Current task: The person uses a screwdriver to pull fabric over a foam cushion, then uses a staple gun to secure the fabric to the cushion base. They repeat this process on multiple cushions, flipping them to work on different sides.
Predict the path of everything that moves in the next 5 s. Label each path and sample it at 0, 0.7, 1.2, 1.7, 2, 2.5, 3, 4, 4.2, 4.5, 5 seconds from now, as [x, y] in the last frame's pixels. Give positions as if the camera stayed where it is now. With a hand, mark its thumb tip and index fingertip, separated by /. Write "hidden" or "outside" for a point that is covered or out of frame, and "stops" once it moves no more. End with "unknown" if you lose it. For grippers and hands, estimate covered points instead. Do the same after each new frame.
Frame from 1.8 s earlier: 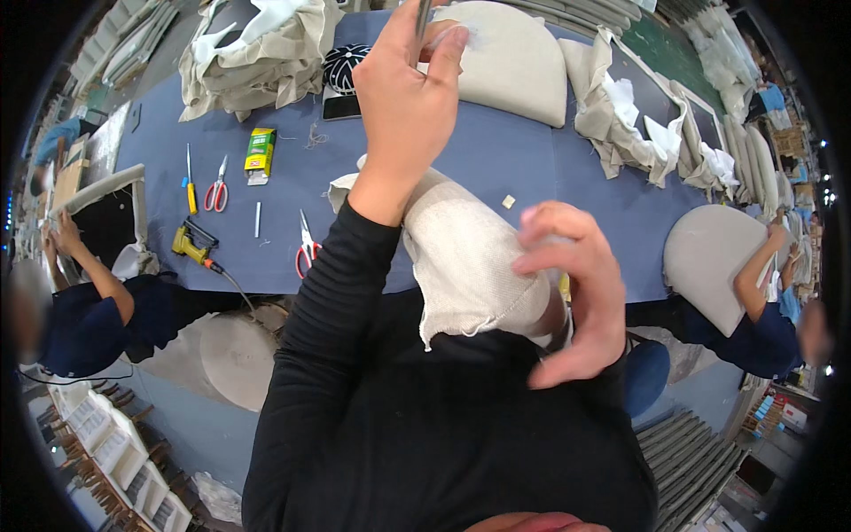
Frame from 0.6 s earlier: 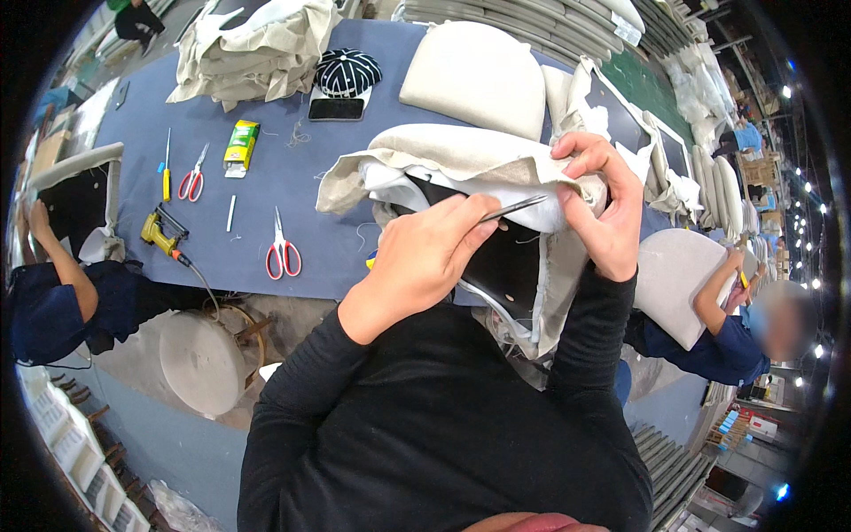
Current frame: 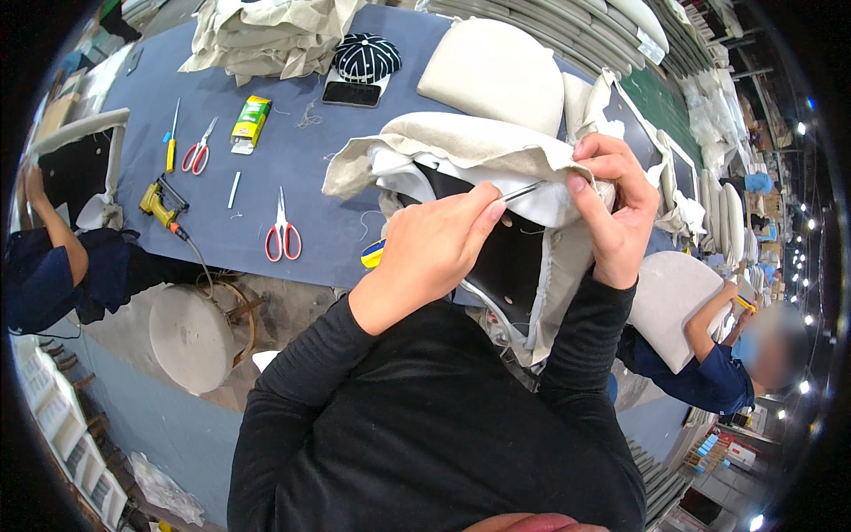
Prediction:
beige seat cushion with loose fabric and black base: [489, 219] [497, 220] [498, 213] [489, 235] [485, 235] [478, 241] [482, 237] [472, 249] [473, 273] [493, 250] [493, 250]
long screwdriver with yellow and blue handle: [476, 210] [472, 219] [424, 242] [412, 263] [435, 273] [395, 270] [399, 267] [380, 318] [305, 221] [462, 120] [493, 145]
wad of white fiber stuffing: hidden hidden hidden hidden hidden [590, 287] [581, 279] [555, 268] [549, 265] [596, 176] [555, 147]
left hand: [496, 208]/[489, 206] [499, 215]/[481, 221] [494, 244]/[478, 238] [486, 291]/[474, 276] [474, 294]/[460, 275] [459, 296]/[465, 278] [470, 299]/[459, 276] [394, 338]/[397, 317] [340, 279]/[337, 265] [524, 134]/[512, 147] [546, 162]/[529, 171]
right hand: [571, 183]/[578, 172] [603, 211]/[587, 155] [557, 300]/[584, 219] [535, 334]/[571, 264] [538, 335]/[588, 276] [534, 345]/[568, 294] [520, 351]/[606, 250] [512, 353]/[575, 243] [539, 337]/[527, 226] [614, 158]/[584, 127] [590, 129]/[560, 117]

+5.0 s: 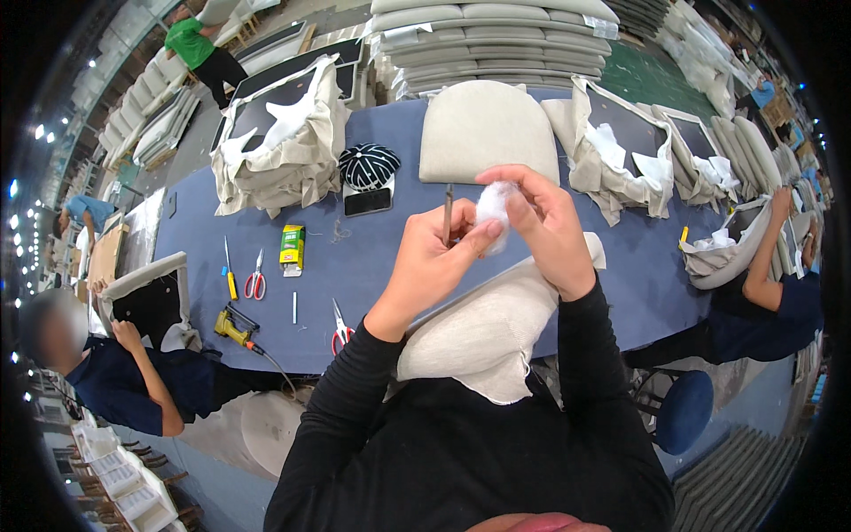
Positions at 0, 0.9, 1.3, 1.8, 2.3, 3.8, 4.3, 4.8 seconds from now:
beige seat cushion with loose fabric and black base: [485, 319] [485, 319] [485, 319] [485, 319] [457, 290] stops
long screwdriver with yellow and blue handle: [447, 233] [387, 226] [460, 222] [494, 151] [524, 280] [472, 345] [474, 348] [469, 354]
wad of white fiber stuffing: [493, 213] [424, 177] [199, 197] [454, 167] [485, 285] hidden hidden hidden
left hand: [495, 227]/[488, 239] [414, 182]/[413, 159] [212, 206]/[207, 175] [444, 328]/[469, 274] [394, 243]/[399, 239] [403, 254]/[403, 251] [390, 272]/[388, 267] [385, 278]/[385, 273]
right hand: [503, 188]/[486, 184] [428, 256]/[420, 230] [442, 252]/[449, 241] [452, 164]/[453, 178] [485, 288]/[477, 286] [472, 358]/[469, 329] [476, 358]/[474, 332] [472, 364]/[472, 338]

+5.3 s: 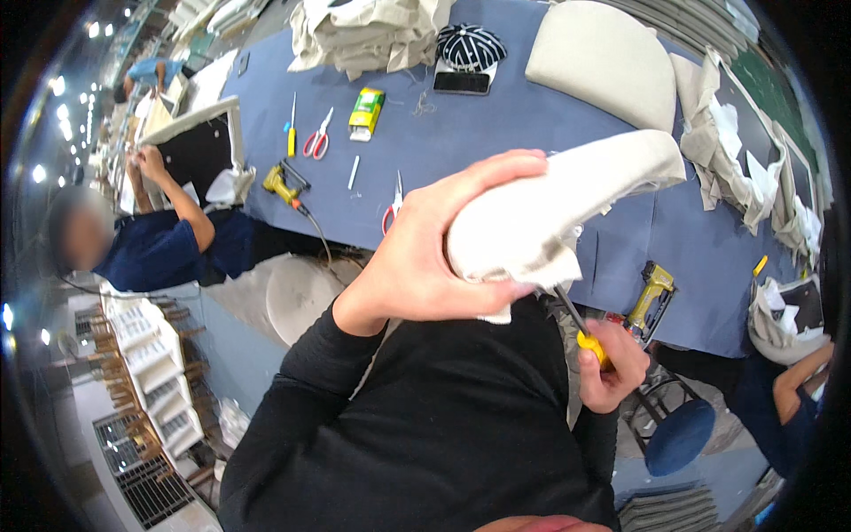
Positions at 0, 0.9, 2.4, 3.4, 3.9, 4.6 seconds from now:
beige seat cushion with loose fabric and black base: [552, 213] [577, 256] [564, 262] [609, 270] [602, 280] [578, 218]
long screwdriver with yellow and blue handle: [585, 338] [634, 375] [657, 387] [686, 270] [681, 287] [712, 225]
left hand: [512, 294]/[535, 168] [536, 335]/[580, 219] [548, 348]/[583, 238] [540, 359]/[575, 342] [537, 369]/[611, 315] [526, 260]/[557, 203]
right hand: [581, 347]/[589, 321] [622, 385]/[635, 359] [648, 404]/[656, 369] [684, 276]/[669, 251] [680, 294]/[667, 268] [674, 245]/[689, 214]

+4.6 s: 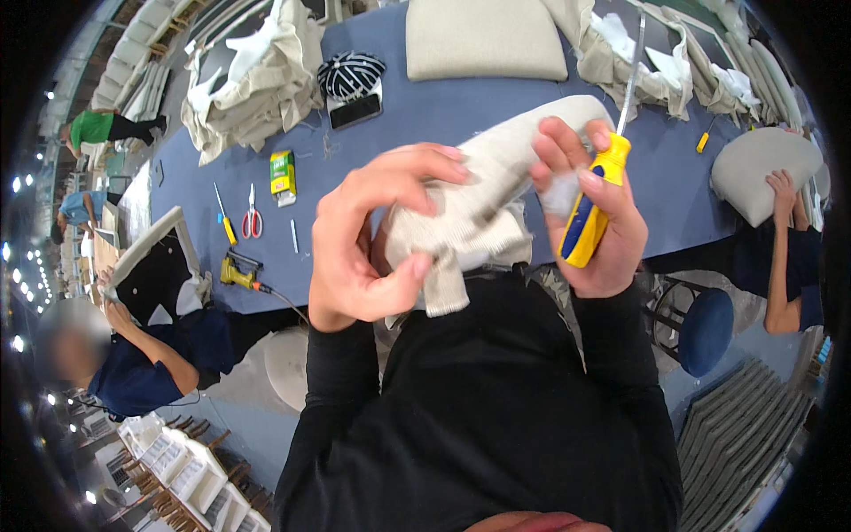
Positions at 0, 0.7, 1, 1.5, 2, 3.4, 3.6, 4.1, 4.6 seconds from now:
beige seat cushion with loose fabric and black base: [485, 199] [473, 158] [464, 161] [456, 167] [451, 180] [431, 203] [427, 207] [413, 201] [423, 185]
long screwdriver with yellow and blue handle: [617, 144] [577, 142] [617, 148] [626, 137] [555, 202] [529, 178] [577, 176] [478, 280] [477, 259]
wad of white fiber stuffing: [558, 196] [497, 153] [469, 165] [454, 199] [506, 191] [448, 170] [534, 174] [462, 299] [470, 289]
left hand: [441, 266]/[443, 205] [456, 182]/[440, 174] [432, 179]/[418, 173] [424, 208]/[413, 206] [451, 208]/[412, 152] [380, 173]/[368, 164] [358, 174]/[347, 168] [329, 165]/[332, 174] [337, 136]/[342, 146]
right hand: [585, 182]/[591, 144] [532, 127]/[519, 128] [570, 128]/[572, 123] [589, 115]/[588, 99] [520, 180]/[505, 195] [474, 155]/[471, 153] [543, 144]/[539, 145] [472, 289]/[470, 263] [471, 269]/[469, 242]

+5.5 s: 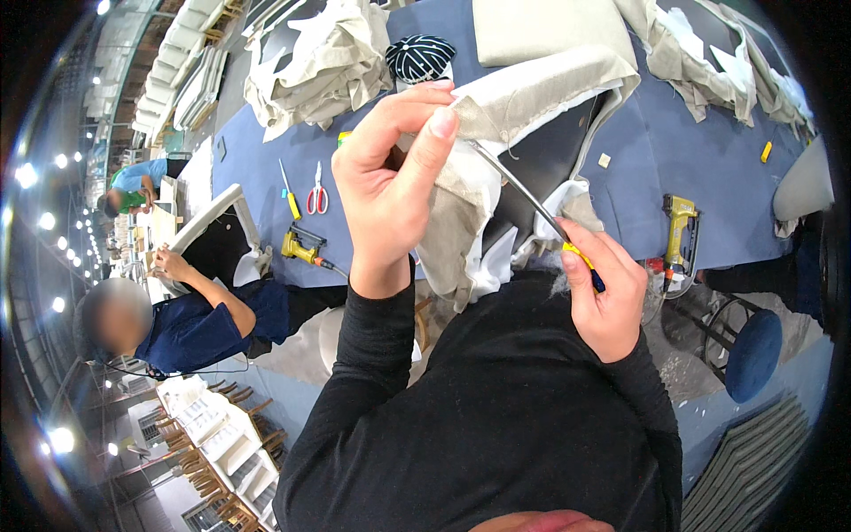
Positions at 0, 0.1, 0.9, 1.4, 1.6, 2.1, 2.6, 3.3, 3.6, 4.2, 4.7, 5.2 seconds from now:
beige seat cushion with loose fabric and black base: [521, 162] [518, 164] [573, 191] [581, 211] [576, 218] [572, 223] [584, 216] [578, 212] [557, 210] [565, 212] [495, 240] [508, 261]
long screwdriver with yellow and blue handle: [569, 247] [570, 247] [684, 353] [716, 378] [710, 364] [715, 353] [709, 360] [710, 336] [744, 264] [611, 129] [548, 161] [582, 174]
left hand: [451, 123]/[450, 118] [465, 144]/[461, 117] [576, 311]/[603, 177] [595, 330]/[622, 207] [593, 331]/[612, 204] [599, 332]/[610, 207] [598, 305]/[576, 276] [569, 314]/[544, 286] [576, 302]/[548, 257] [573, 304]/[523, 244] outside outside
right hand: [566, 253]/[562, 223] [571, 252]/[566, 222] [678, 357]/[679, 326] [700, 386]/[709, 352] [700, 374]/[702, 344] [702, 368]/[706, 333] [700, 371]/[702, 341] [697, 357]/[698, 317] [752, 262]/[733, 244] [618, 113]/[594, 140] [558, 151]/[538, 169] [591, 163]/[567, 179]

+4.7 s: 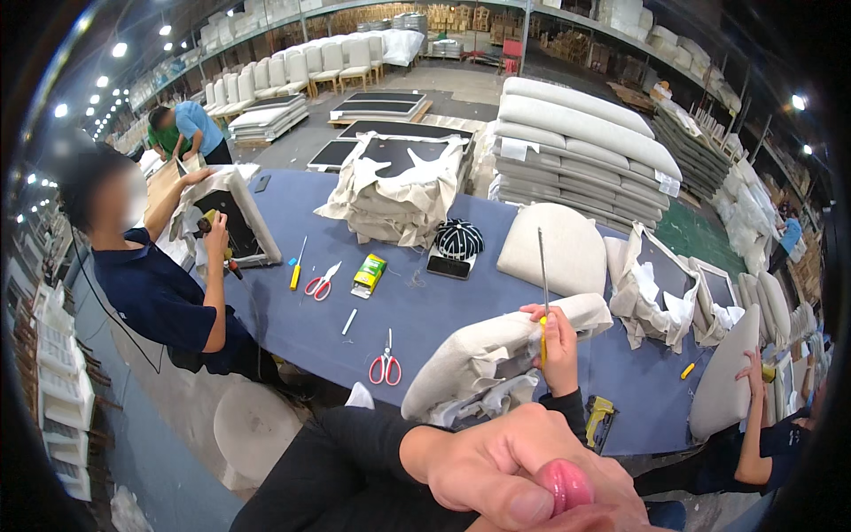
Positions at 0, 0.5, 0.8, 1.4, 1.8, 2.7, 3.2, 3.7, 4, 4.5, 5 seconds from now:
beige seat cushion with loose fabric and black base: [495, 356] [493, 376] [496, 388] [501, 390] [501, 383] [523, 359] [519, 337] [521, 340] [523, 340] [530, 345] [562, 360]
long screwdriver with yellow and blue handle: [545, 319] [559, 331] [557, 345] [559, 348] [554, 343] [574, 349] [543, 396] [527, 388] [524, 389] [557, 395] [583, 423]
left hand: outside outside outside outside [619, 515]/[624, 513] [502, 356]/[486, 314] [463, 300]/[452, 275] [463, 313]/[452, 284] [463, 317]/[453, 286] [488, 345]/[471, 310] [509, 395]/[499, 345]
right hand: [554, 314]/[536, 324] [567, 325]/[549, 334] [564, 339]/[547, 347] [565, 342]/[547, 349] [561, 337]/[542, 344] [582, 350]/[575, 342] [542, 406]/[545, 379] [524, 399]/[526, 373] [522, 399]/[521, 377] [552, 403]/[552, 381] [583, 435]/[580, 413]

